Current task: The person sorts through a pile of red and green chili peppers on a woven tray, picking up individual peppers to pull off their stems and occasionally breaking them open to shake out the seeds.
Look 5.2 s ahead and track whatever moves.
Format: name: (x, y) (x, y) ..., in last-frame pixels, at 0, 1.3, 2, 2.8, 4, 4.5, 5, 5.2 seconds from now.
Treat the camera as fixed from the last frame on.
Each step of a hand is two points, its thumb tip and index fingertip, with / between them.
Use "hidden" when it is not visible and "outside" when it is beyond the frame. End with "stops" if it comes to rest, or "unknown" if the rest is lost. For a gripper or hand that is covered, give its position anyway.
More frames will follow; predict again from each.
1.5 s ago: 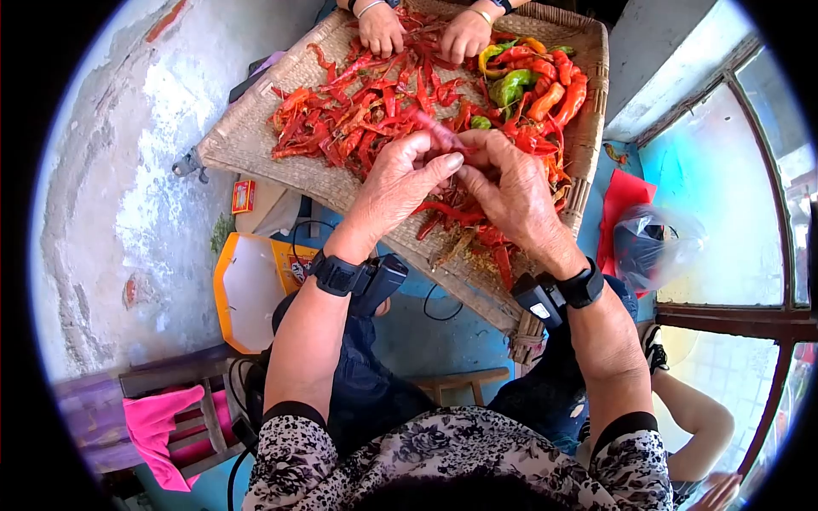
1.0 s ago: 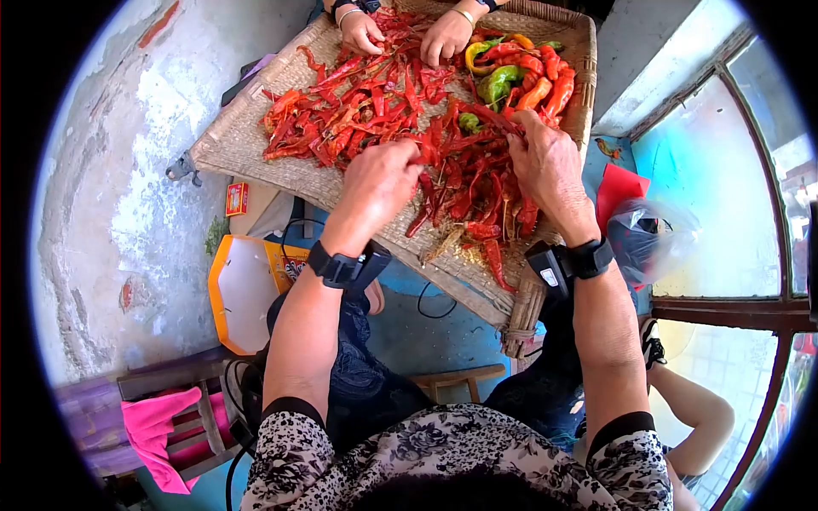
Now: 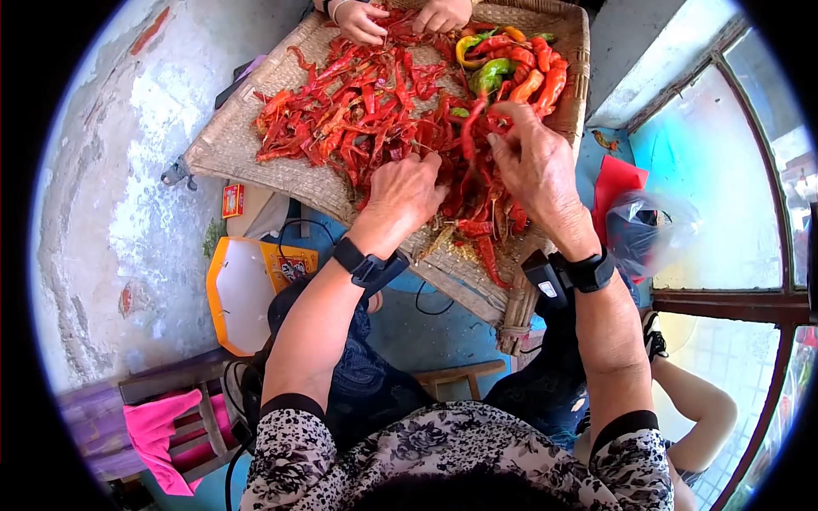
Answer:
flat dark red chili pepper: hidden (400, 133) (434, 130) (439, 119) hidden hidden hidden hidden
wrinkled red chili pepper: hidden hidden hidden hidden (439, 140) (478, 121) hidden hidden
dried red chili pepper: hidden hidden hidden hidden hidden (398, 130) (419, 123) (443, 123)
left hand: (437, 185)/(427, 163) (393, 121)/(397, 125) (433, 136)/(437, 139) (453, 173)/(450, 172) (426, 168)/(425, 132) (395, 141)/(393, 123) (425, 127)/(420, 126) (441, 131)/(436, 133)
right hand: (494, 134)/(502, 112) (489, 162)/(490, 152) (451, 177)/(459, 161) (475, 177)/(473, 167) (448, 156)/(461, 148) (489, 117)/(488, 133) (503, 140)/(512, 115) (454, 157)/(461, 146)

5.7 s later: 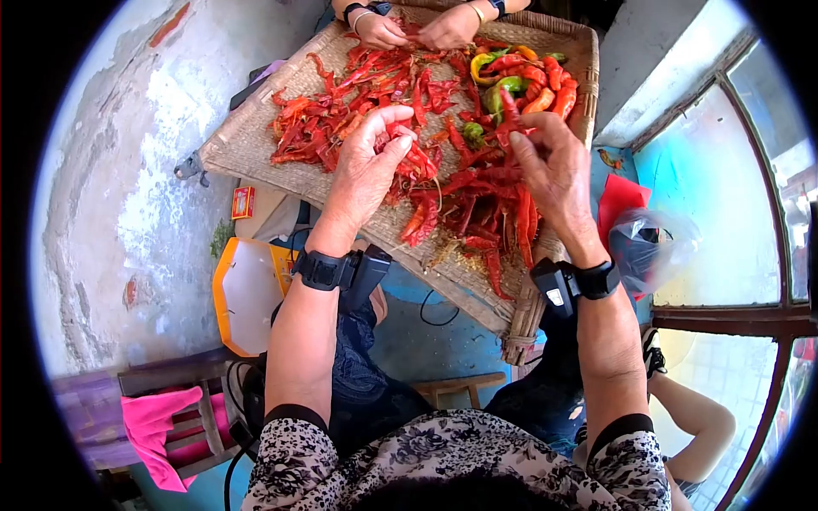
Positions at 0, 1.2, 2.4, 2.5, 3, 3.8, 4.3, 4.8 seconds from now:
small red chili pepper: hidden hidden hidden hidden hidden (424, 174) (527, 98) hidden
left hand: (411, 136)/(412, 113) (354, 124)/(350, 101) (412, 225)/(424, 190) (404, 216)/(416, 192) (352, 161)/(357, 147) (429, 182)/(423, 181) (436, 192)/(435, 161) (357, 132)/(349, 128)
right hand: (517, 134)/(523, 124) (545, 122)/(552, 115) (543, 103)/(549, 87) (545, 104)/(550, 89) (539, 106)/(541, 86) (427, 175)/(421, 160) (529, 108)/(534, 94) (505, 112)/(505, 94)

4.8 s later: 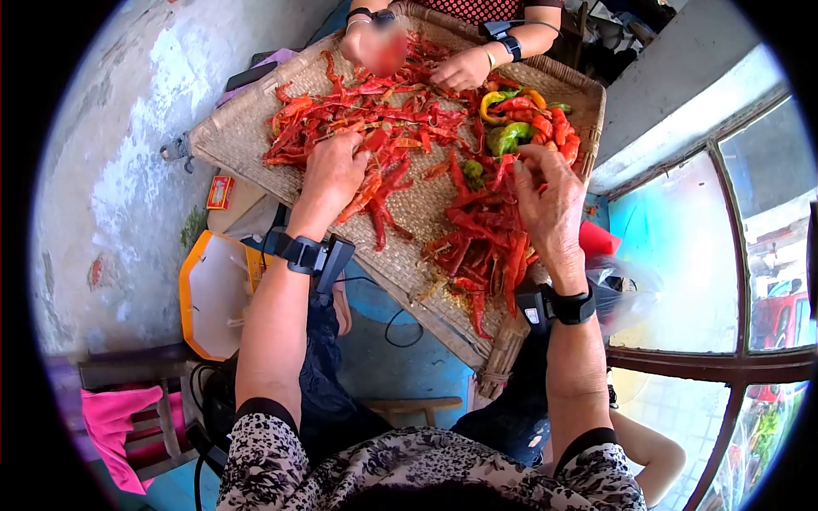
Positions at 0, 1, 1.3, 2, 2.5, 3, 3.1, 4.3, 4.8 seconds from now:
pale shriveled pepper piece: hidden (442, 241) (418, 240) hidden hidden hidden hidden hidden hidden
curved red chili pepper: hidden hidden hidden (432, 190) (452, 206) hidden hidden hidden hidden
slender orange-red chili pepper: hidden hidden hidden hidden hidden hidden hidden (407, 150) (447, 173)
left hand: (364, 150)/(355, 144) (435, 248)/(426, 237) (415, 217)/(410, 200) (402, 190)/(390, 187) (417, 205)/(411, 189) (369, 193)/(366, 186) (372, 187)/(371, 181) (399, 168)/(395, 152) (427, 210)/(433, 194)
right hand: (520, 166)/(525, 149) (509, 166)/(513, 157) (543, 174)/(553, 151) (451, 199)/(456, 176) (464, 205)/(459, 183) (519, 173)/(520, 161) (502, 178)/(502, 166) (498, 170)/(501, 161) (444, 190)/(455, 174)

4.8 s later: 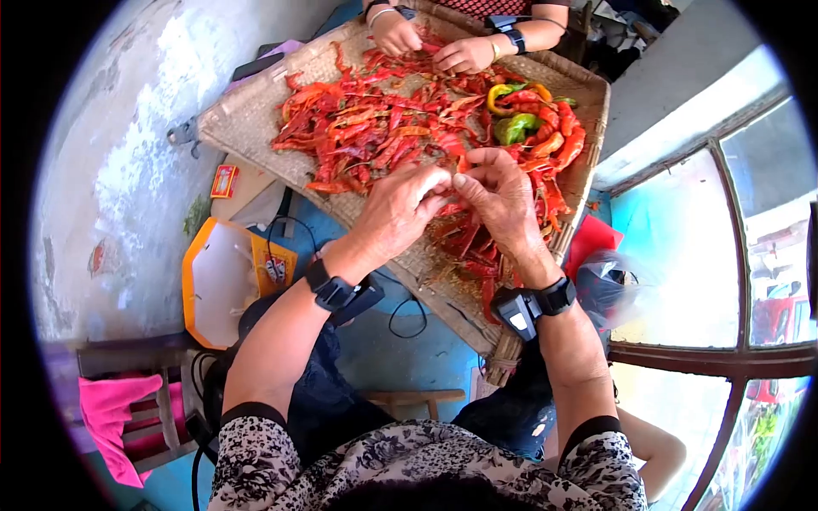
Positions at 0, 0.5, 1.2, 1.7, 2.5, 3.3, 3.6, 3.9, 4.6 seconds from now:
slender orange-red chili pepper: (458, 158) (511, 172) (513, 176) (513, 176) (513, 176) hidden hidden hidden hidden
left hand: (438, 194)/(444, 178) (406, 162)/(410, 138) (330, 125)/(324, 104) (336, 119)/(339, 108) (376, 178)/(392, 137) (382, 151)/(398, 144) (379, 149)/(398, 138) (395, 148)/(411, 134) (448, 158)/(459, 141)
right hand: (456, 174)/(466, 159) (548, 156)/(555, 146) (531, 148)/(537, 141) (557, 144)/(576, 118) (551, 150)/(578, 122) (511, 195)/(520, 170) (529, 201)/(538, 179) (513, 204)/(518, 196) (478, 154)/(476, 151)

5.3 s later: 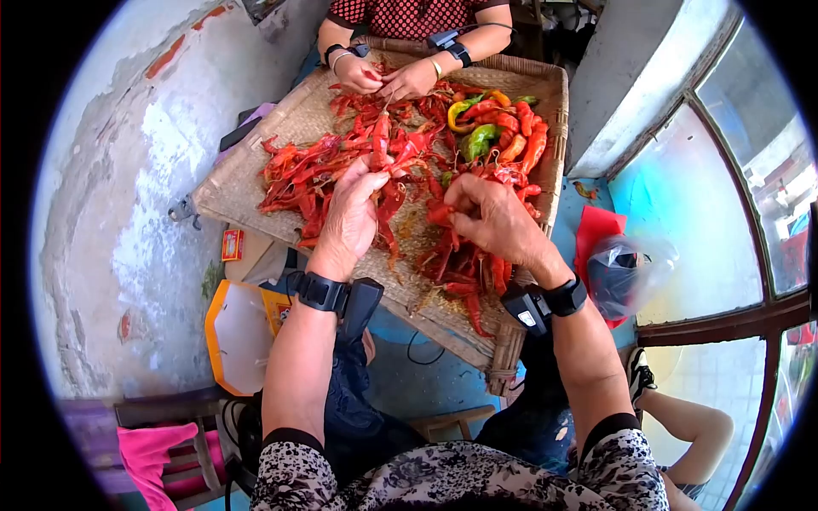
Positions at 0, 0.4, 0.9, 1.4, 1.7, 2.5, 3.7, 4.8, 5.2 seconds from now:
large red chili pepper: (381, 138) (397, 147) (355, 146) (417, 170) (388, 165) (400, 174) hidden hidden hidden
small orange-red chili pepper: hidden hidden hidden (417, 219) (427, 197) (424, 209) hidden hidden hidden
orange-red dried chili pepper: hidden hidden hidden hidden hidden hidden hidden (421, 206) (458, 184)
left hand: (383, 170)/(390, 154) (392, 178)/(405, 170) (361, 162)/(373, 155) (413, 192)/(427, 198) (402, 186)/(414, 187) (412, 195)/(414, 195) (397, 189)/(402, 180) (413, 209)/(413, 198) (397, 241)/(399, 219)
right hand: (456, 220)/(454, 203) (456, 195)/(449, 164) (459, 194)/(466, 190) (430, 213)/(427, 202) (452, 199)/(452, 194) (472, 180)/(478, 172) (427, 222)/(430, 203) (427, 223)/(419, 194) (485, 174)/(478, 155)

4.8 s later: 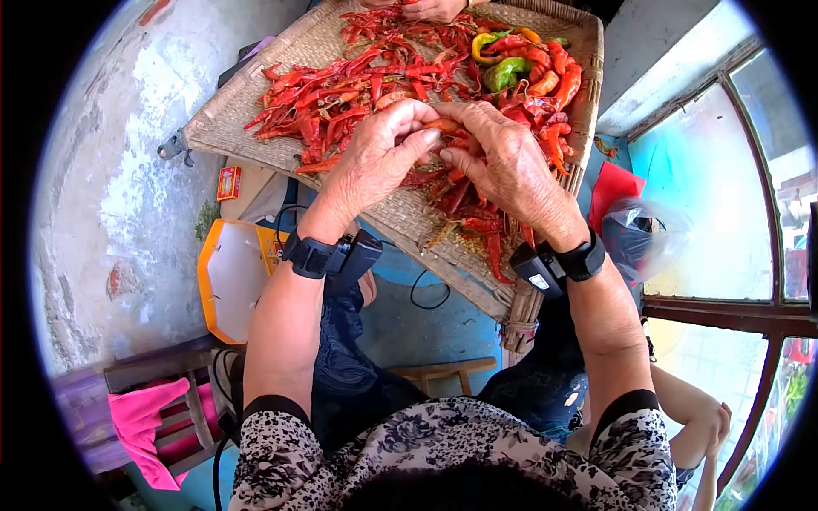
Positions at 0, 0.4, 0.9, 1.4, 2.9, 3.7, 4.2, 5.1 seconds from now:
orange-red dried chili pepper: (445, 126) (489, 107) hidden hidden hidden hidden hidden hidden
short red chili pepper: hidden hidden (401, 112) (443, 111) hidden hidden hidden hidden
left hand: (435, 129)/(434, 119) (411, 169)/(415, 144) (403, 132)/(403, 122) (442, 138)/(442, 131) (467, 174)/(460, 168) (369, 100)/(364, 98) (443, 125)/(444, 137) (384, 96)/(383, 80)
right hand: (451, 146)/(445, 112) (521, 100)/(515, 78) (494, 113)/(484, 98) (476, 123)/(467, 108) (480, 158)/(462, 134) (471, 135)/(462, 110) (481, 110)/(481, 101) (509, 104)/(507, 93)

